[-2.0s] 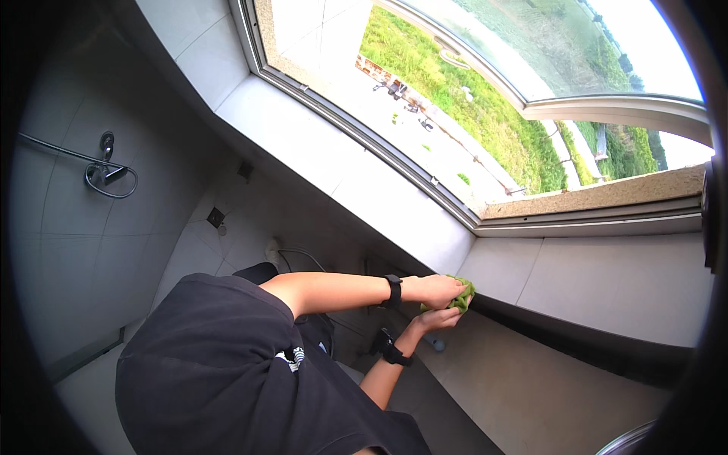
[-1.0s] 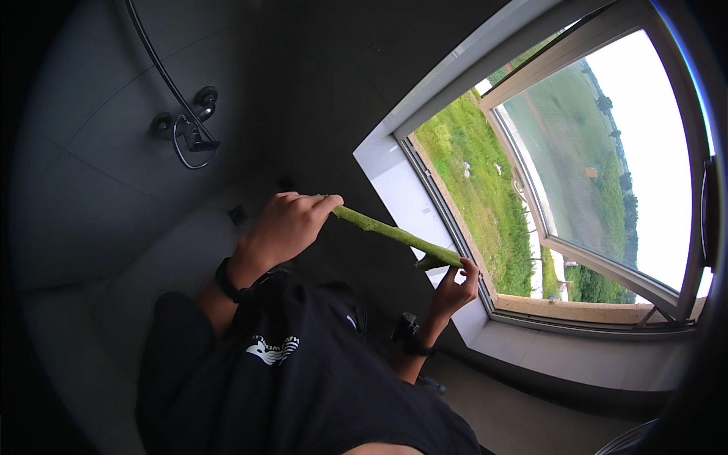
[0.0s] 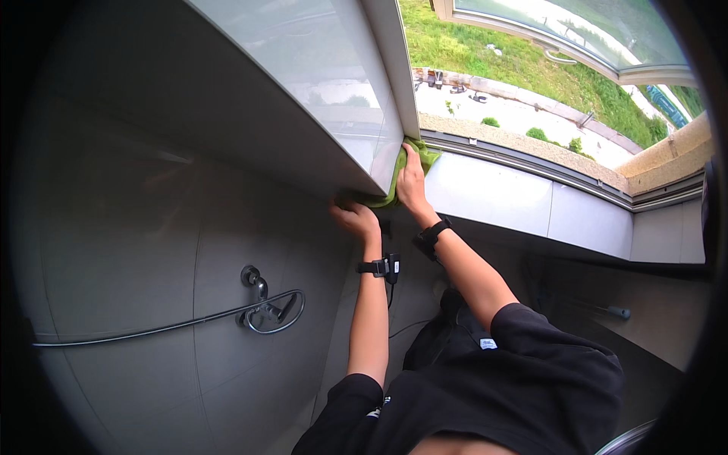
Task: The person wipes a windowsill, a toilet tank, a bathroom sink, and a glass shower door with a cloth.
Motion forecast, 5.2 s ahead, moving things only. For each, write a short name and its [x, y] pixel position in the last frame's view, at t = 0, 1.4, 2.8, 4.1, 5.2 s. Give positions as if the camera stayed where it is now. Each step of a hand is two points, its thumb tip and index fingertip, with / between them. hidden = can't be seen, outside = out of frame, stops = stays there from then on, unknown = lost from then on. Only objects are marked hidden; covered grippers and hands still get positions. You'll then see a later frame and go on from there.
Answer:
green cleaning cloth: [392, 188] outside [358, 145] [356, 167] [376, 180]

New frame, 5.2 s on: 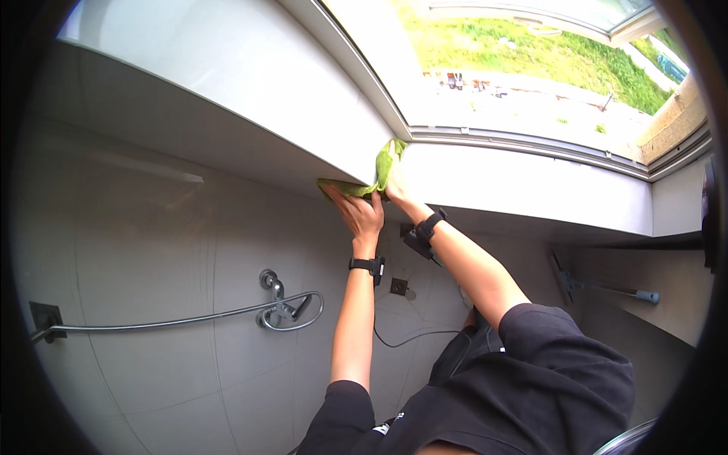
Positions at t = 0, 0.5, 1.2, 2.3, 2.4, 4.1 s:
green cleaning cloth: [379, 180] [266, 95] outside [476, 279] [488, 296] [615, 199]
left hand: [374, 188]/[329, 182] [247, 86]/[173, 94] [150, 1]/[80, 41] [411, 295]/[410, 288] [433, 306]/[431, 298] [596, 199]/[593, 176]
right hand: [377, 164]/[393, 142] [267, 86]/[287, 41] [188, 5]/outside [541, 230]/[536, 217] [559, 247]/[556, 233] [630, 195]/[643, 187]

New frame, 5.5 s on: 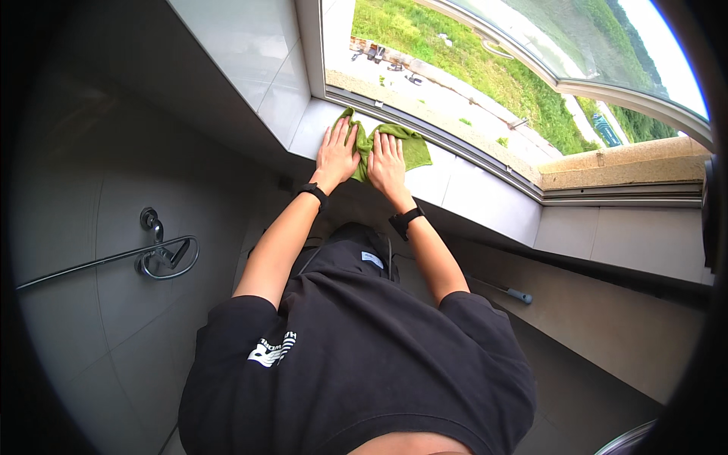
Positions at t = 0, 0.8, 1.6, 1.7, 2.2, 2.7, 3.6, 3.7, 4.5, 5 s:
green cleaning cloth: [366, 148] [433, 168] [477, 192] [470, 188] [346, 144] [374, 139] [445, 188] [420, 178] [394, 255] [407, 340]
left hand: [359, 151]/[355, 124] [422, 177]/[431, 155] [466, 203]/[474, 181] [459, 202]/[468, 178] [324, 161]/[312, 134] [361, 162]/[360, 133] [427, 187]/[441, 165] [394, 174]/[412, 154] [358, 235]/[370, 225] [415, 308]/[415, 307]
right hand: [371, 152]/[379, 131] [433, 177]/[441, 156] [475, 201]/[484, 183] [467, 199]/[476, 180] [343, 169]/[343, 144] [370, 155]/[372, 154] [457, 201]/[466, 188] [434, 188]/[440, 180] [412, 277]/[418, 271] [403, 356]/[413, 359]

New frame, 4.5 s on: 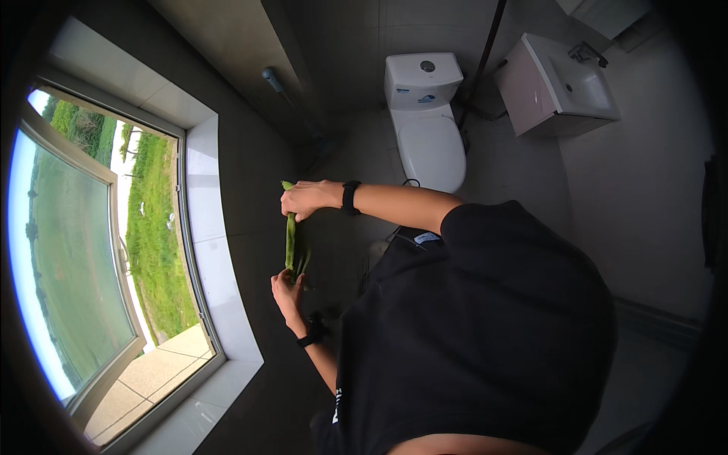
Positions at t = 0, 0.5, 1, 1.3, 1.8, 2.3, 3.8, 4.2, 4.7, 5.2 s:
green cleaning cloth: [295, 241] [359, 184] [425, 162] [439, 142] [454, 111] [432, 77] [428, 76] [432, 79] [420, 72] [422, 78]
left hand: [301, 276]/[288, 271] [310, 212]/[310, 212] [383, 172]/[379, 171] [408, 151]/[405, 150] [404, 102]/[404, 103] [403, 76]/[400, 75] [424, 71]/[417, 58] [429, 83]/[428, 68] [406, 64]/[395, 54] [413, 72]/[402, 61]
right hand: [299, 218]/[292, 215] [389, 166]/[387, 153] [451, 139]/[452, 132] [483, 124]/[485, 121] [500, 110]/[496, 107] [477, 75]/[474, 71] [431, 68]/[431, 58] [437, 82]/[436, 71] [425, 61]/[424, 53] [427, 69]/[432, 60]

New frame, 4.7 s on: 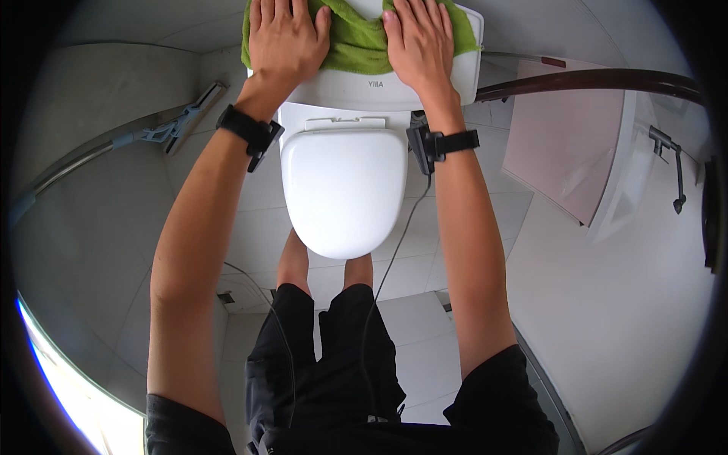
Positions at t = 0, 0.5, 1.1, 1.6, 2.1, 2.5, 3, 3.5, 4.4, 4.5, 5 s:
green cleaning cloth: [358, 40] [360, 59] [362, 111] [444, 335] [533, 422] [528, 428] [553, 443] [594, 382] [632, 331] [628, 329] [609, 245]
left hand: [324, 8]/outside [337, 37]/outside [332, 126]/[342, 102] [391, 357]/[396, 341] [537, 438]/[545, 438] [537, 447]/[546, 449] outside [601, 405]/[603, 401] [631, 363]/[633, 357] [627, 363]/[628, 355] [599, 277]/[589, 276]
right hand: [390, 11]/outside [386, 35]/[414, 11] [378, 111]/[386, 101] [477, 315]/[493, 308] [521, 413]/[527, 415] [524, 413]/[531, 414] [588, 410]/[591, 410] [594, 367]/[594, 365] [633, 314]/[632, 310] [634, 307]/[632, 304] [613, 232]/[612, 231]

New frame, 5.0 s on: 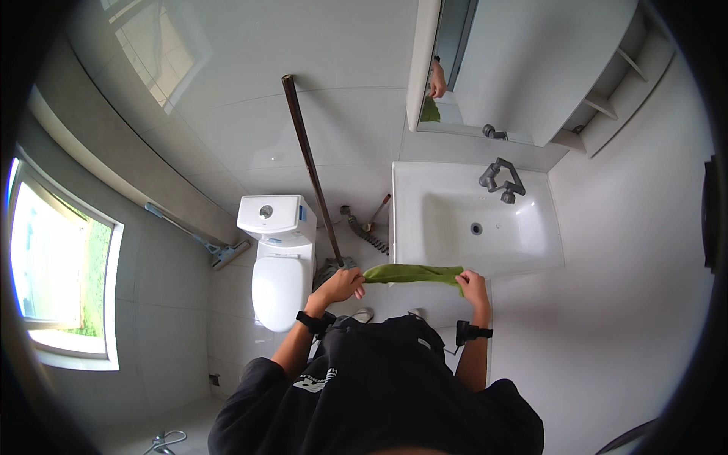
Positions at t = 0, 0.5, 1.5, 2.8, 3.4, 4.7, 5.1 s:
green cleaning cloth: [414, 274] [431, 270] [416, 267] [411, 250] [419, 278] [421, 278] [426, 280]
left hand: [362, 278]/[361, 284] [391, 252]/[391, 254] [411, 272]/[401, 254] [405, 252]/[400, 235] [414, 295]/[407, 272] [401, 285]/[410, 271] [416, 298]/[422, 280]
right hand: [455, 276]/[460, 277] [469, 263]/[471, 264] [417, 278]/[418, 259] [411, 257]/[411, 243] [425, 293]/[419, 275] [430, 300]/[421, 276] [441, 300]/[430, 281]

